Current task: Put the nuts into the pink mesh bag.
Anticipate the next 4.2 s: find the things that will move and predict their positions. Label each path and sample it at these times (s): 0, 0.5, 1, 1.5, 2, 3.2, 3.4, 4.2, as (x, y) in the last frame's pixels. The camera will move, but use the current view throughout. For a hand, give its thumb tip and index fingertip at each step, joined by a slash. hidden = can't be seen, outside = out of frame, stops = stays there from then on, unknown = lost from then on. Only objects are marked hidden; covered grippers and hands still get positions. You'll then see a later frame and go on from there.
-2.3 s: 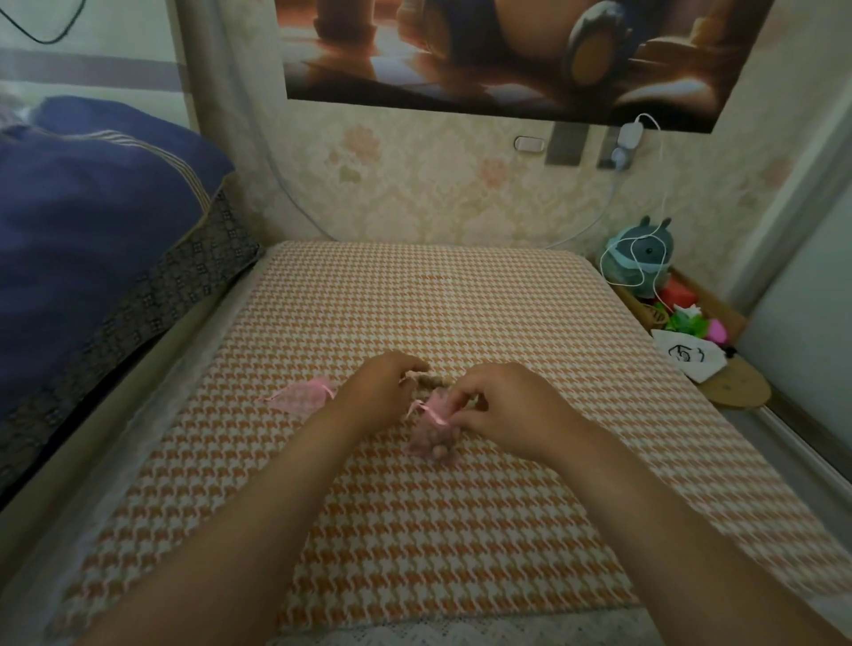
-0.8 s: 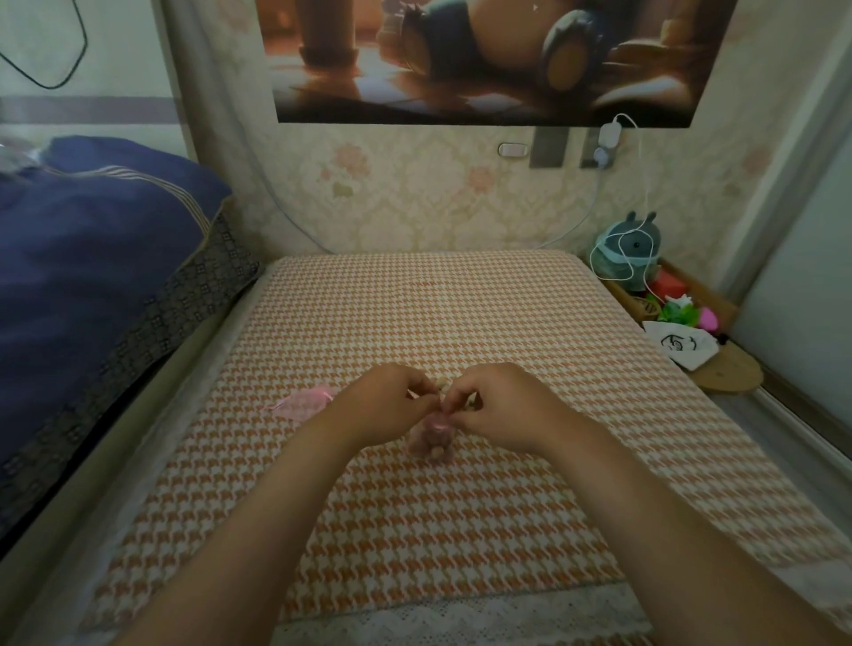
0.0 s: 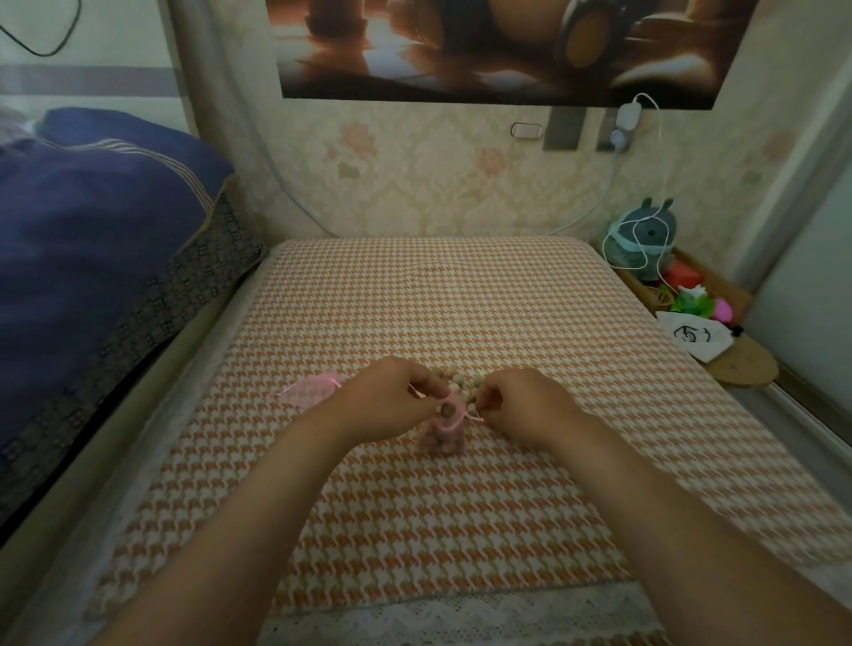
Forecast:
pink mesh bag filled with nuts: (443, 426) (443, 427) (439, 424) (439, 414) (439, 409) (440, 422) stops
left hand: (435, 397)/(448, 392) (440, 391)/(451, 388) (421, 389)/(444, 385) (460, 441)/(450, 403) (455, 446)/(451, 400) (429, 390)/(445, 390) stops
right hand: (481, 410)/(479, 411) (448, 385)/(450, 378) (441, 408)/(438, 395) (439, 419)/(431, 410) (437, 412)/(431, 403) (473, 397)/(469, 399) (466, 406)/(467, 406) (448, 376)/(434, 376)

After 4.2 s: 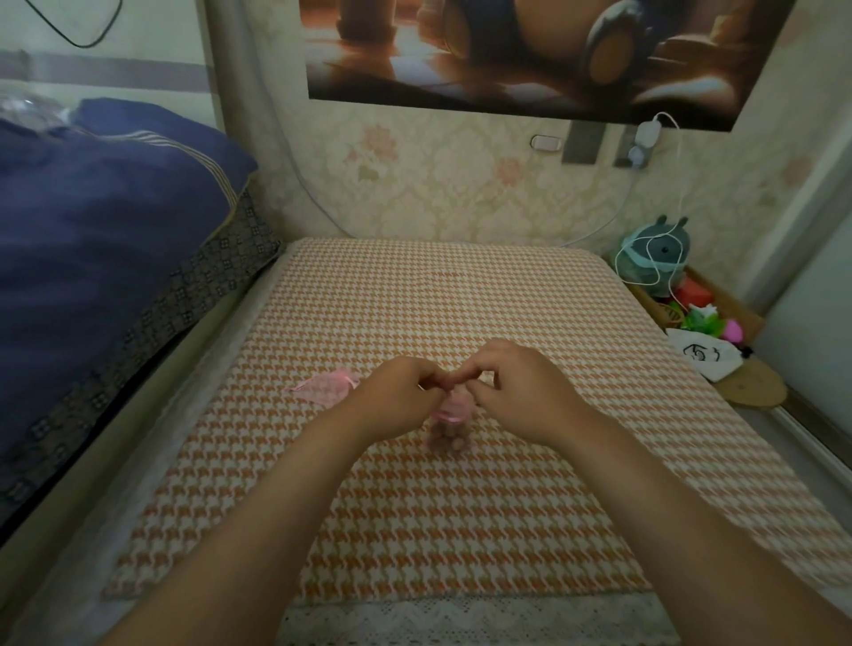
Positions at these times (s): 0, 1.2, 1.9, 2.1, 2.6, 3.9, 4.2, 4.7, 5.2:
pink mesh bag filled with nuts: (453, 422) (449, 424) (448, 415) (447, 411) (443, 401) (437, 419) (442, 420) (438, 435) (440, 434)
left hand: (441, 388)/(459, 386) (418, 419)/(419, 418) (392, 377)/(391, 406) (378, 384)/(383, 407) (427, 380)/(417, 365) (446, 452)/(436, 424) (454, 449)/(453, 422) (445, 440)/(434, 423) (435, 430)/(454, 386)
right hand: (464, 380)/(451, 379) (467, 404)/(463, 406) (491, 389)/(505, 418) (495, 387)/(511, 416) (470, 396)/(476, 411) (435, 415)/(444, 413) (436, 424)/(439, 407) (428, 414)/(435, 420) (439, 412)/(442, 418)

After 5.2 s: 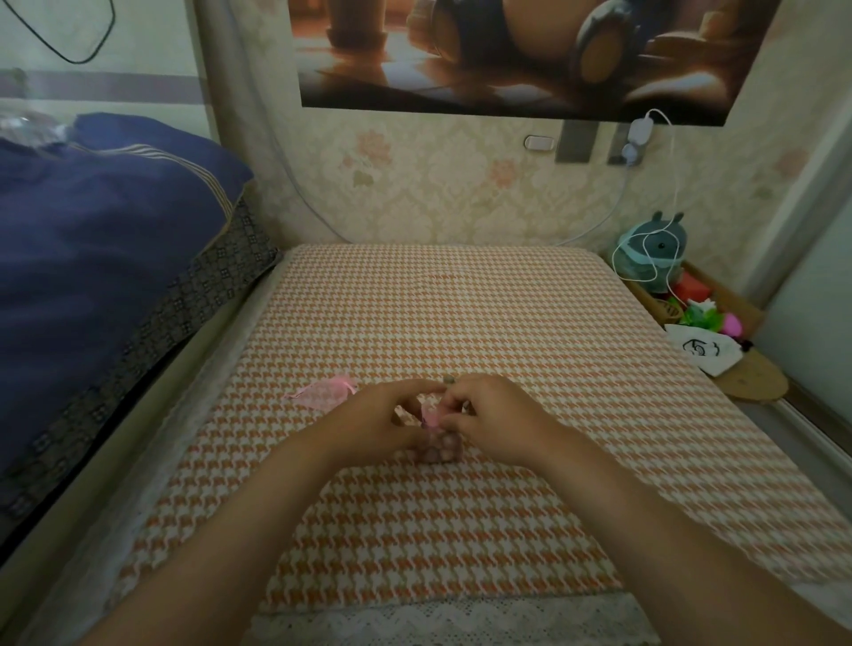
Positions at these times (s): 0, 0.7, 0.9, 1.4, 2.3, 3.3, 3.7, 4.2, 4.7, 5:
pink mesh bag filled with nuts: (438, 437) (437, 437) (436, 437) (438, 455) (443, 459) (450, 441) (449, 446) (441, 446) stops
left hand: (433, 433)/(451, 389) (416, 417)/(409, 422) (418, 413)/(410, 425) (419, 421)/(436, 439) (434, 416)/(421, 416) (421, 425)/(414, 441) (438, 434)/(437, 445) (435, 433)/(427, 433) (438, 426)/(437, 421) (441, 423)/(442, 417)
right hand: (437, 415)/(440, 421) (462, 422)/(469, 430) (466, 423)/(476, 435) (492, 411)/(476, 415) (439, 423)/(424, 429) (453, 411)/(463, 416) (446, 429)/(441, 428) (458, 428)/(455, 438) (446, 428)/(437, 428) (442, 426)/(433, 423)

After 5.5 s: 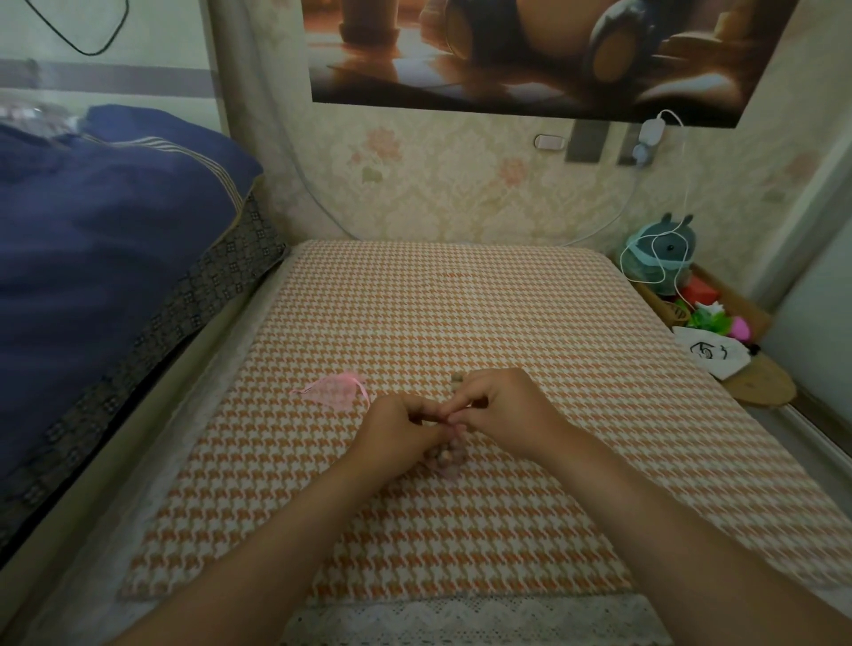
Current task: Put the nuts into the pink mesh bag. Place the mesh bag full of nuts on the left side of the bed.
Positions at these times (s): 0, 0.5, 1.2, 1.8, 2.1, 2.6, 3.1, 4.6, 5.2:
pink mesh bag filled with nuts: (449, 450) (452, 450) (461, 456) (461, 455) (467, 463) (469, 472) (479, 460) (457, 440) (359, 422)
left hand: (454, 430)/(455, 420) (450, 417)/(438, 405) (454, 425)/(459, 410) (450, 432)/(457, 424) (461, 435)/(462, 430) (469, 440)/(470, 441) (469, 440)/(459, 441) (430, 415)/(427, 421) (375, 436)/(361, 409)
right hand: (449, 417)/(439, 411) (460, 402)/(453, 401) (464, 427)/(460, 426) (464, 426)/(460, 441) (468, 431)/(471, 447) (469, 431)/(473, 452) (475, 432)/(481, 451) (469, 417)/(473, 427) (370, 415)/(387, 402)

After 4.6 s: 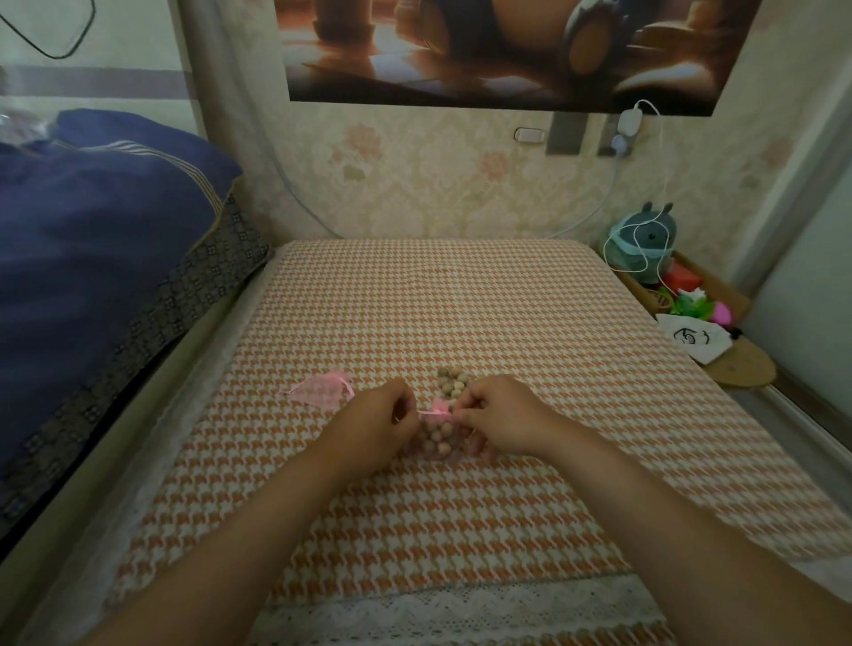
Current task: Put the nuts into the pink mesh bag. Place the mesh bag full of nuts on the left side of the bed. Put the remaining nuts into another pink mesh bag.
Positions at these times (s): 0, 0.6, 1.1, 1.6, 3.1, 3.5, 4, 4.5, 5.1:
pink mesh bag filled with nuts: (441, 434) (344, 420) (257, 426) hidden (268, 440) stops
empty pink mesh bag: (321, 390) (321, 390) (297, 395) (319, 393) (439, 410) (436, 423) (448, 426) (440, 412) (432, 430)
left hand: (415, 410)/(412, 416) (361, 433)/(346, 408) (277, 421)/(262, 403) (307, 395)/(304, 366) (434, 392)/(427, 393) (424, 395)/(428, 406) (443, 401)/(438, 419) (423, 399)/(424, 412) (409, 396)/(419, 381)
right hand: (454, 411)/(459, 421) (355, 413)/(373, 400) (321, 390)/(316, 380) (342, 397)/(329, 390) (438, 406)/(438, 404) (433, 394)/(429, 406) (441, 412)/(441, 417) (443, 397)/(442, 398) (453, 390)/(435, 402)

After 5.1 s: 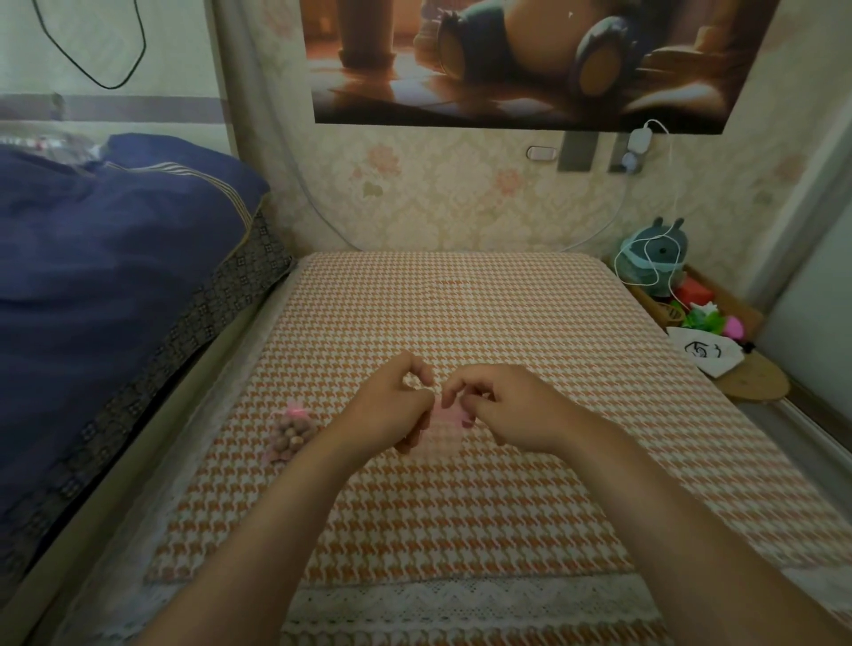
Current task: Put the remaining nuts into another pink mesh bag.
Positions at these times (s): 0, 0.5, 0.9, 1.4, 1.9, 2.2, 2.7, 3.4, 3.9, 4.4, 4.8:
empty pink mesh bag: (443, 429) (448, 460) (454, 478) (455, 475) (444, 415) (450, 421) (453, 422) (457, 423) (492, 410) stops
left hand: (422, 397)/(431, 384) (424, 415)/(453, 425) (440, 435)/(439, 454) (462, 423)/(431, 454) (429, 386)/(437, 394) (439, 395)/(443, 391) (444, 398)/(450, 384) (452, 392)/(458, 381) (456, 405)/(469, 407) (493, 362)/(491, 359) (501, 381)/(502, 381)
right hand: (463, 393)/(446, 403) (451, 445)/(451, 440) (454, 463)/(459, 455) (467, 457)/(471, 455) (503, 390)/(489, 388) (473, 400)/(473, 400) (466, 363)/(465, 355) (461, 389)/(467, 411) (516, 379)/(510, 402) (515, 378)/(513, 400) (511, 384)/(512, 406)

